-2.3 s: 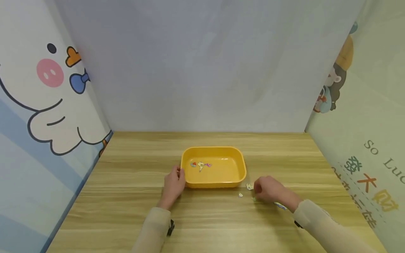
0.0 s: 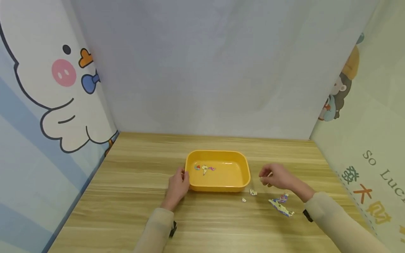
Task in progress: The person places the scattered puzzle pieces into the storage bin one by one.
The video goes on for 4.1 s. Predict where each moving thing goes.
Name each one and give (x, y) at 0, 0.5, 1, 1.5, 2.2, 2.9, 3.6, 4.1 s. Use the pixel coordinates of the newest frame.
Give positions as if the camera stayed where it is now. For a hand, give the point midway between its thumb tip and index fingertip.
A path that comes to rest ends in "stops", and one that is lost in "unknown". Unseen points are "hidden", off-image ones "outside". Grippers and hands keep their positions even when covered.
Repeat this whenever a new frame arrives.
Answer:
small green puzzle piece: (261, 181) (249, 170) (238, 167) (227, 167) (220, 169) stops
right hand: (254, 176) (244, 164) (233, 163) (223, 163) (218, 165) stops

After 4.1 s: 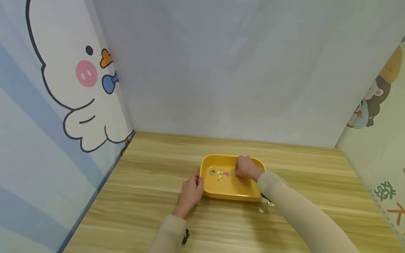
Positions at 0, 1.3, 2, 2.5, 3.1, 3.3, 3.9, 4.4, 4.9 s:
right hand: (233, 170) (251, 171) (264, 188) (262, 198) (256, 207) (256, 206) (257, 207) (257, 211) (262, 201)

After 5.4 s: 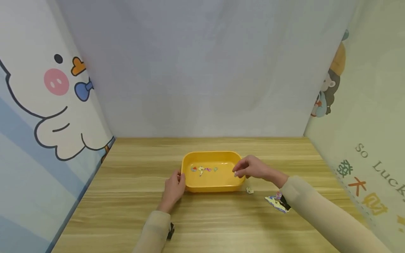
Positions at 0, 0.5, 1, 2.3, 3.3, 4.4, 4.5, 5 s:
tiny round white puzzle piece: (235, 174) (228, 167) (225, 163) (220, 168) stops
right hand: (230, 171) (224, 164) (220, 160) (217, 165) (217, 164) (219, 158) (220, 158) (231, 152)

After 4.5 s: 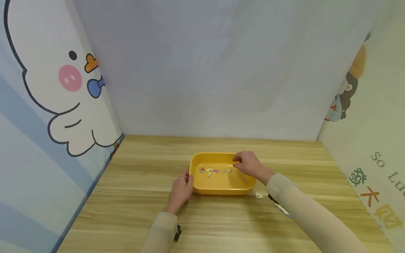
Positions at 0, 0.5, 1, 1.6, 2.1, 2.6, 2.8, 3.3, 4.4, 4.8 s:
white patterned puzzle piece: (259, 195) (259, 195) (259, 195) (258, 194) (259, 193) (267, 187) (267, 186) (261, 174) (245, 167) (242, 165)
right hand: (229, 161) (241, 155) (254, 167) (252, 190) (254, 190) (258, 182) (259, 181) (256, 169) (241, 163) (238, 162)

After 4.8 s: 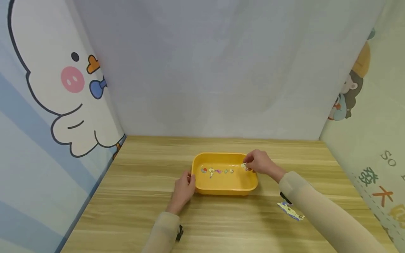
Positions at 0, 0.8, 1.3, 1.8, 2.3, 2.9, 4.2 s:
white patterned puzzle piece: (244, 166) (238, 166) (236, 169) (236, 169) (235, 170) (235, 170) (238, 171)

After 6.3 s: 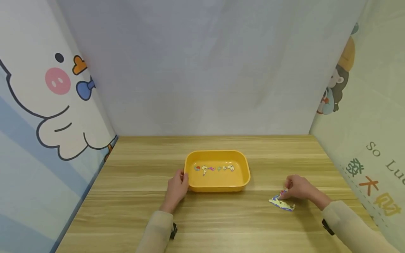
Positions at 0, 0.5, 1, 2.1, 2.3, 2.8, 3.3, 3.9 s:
purple puzzle piece: (283, 194) (283, 191) (279, 181) (252, 161) (245, 162) (234, 166) (220, 168) (211, 174)
right hand: (277, 189) (275, 185) (271, 175) (245, 157) (239, 158) (228, 161) (216, 164) (206, 170)

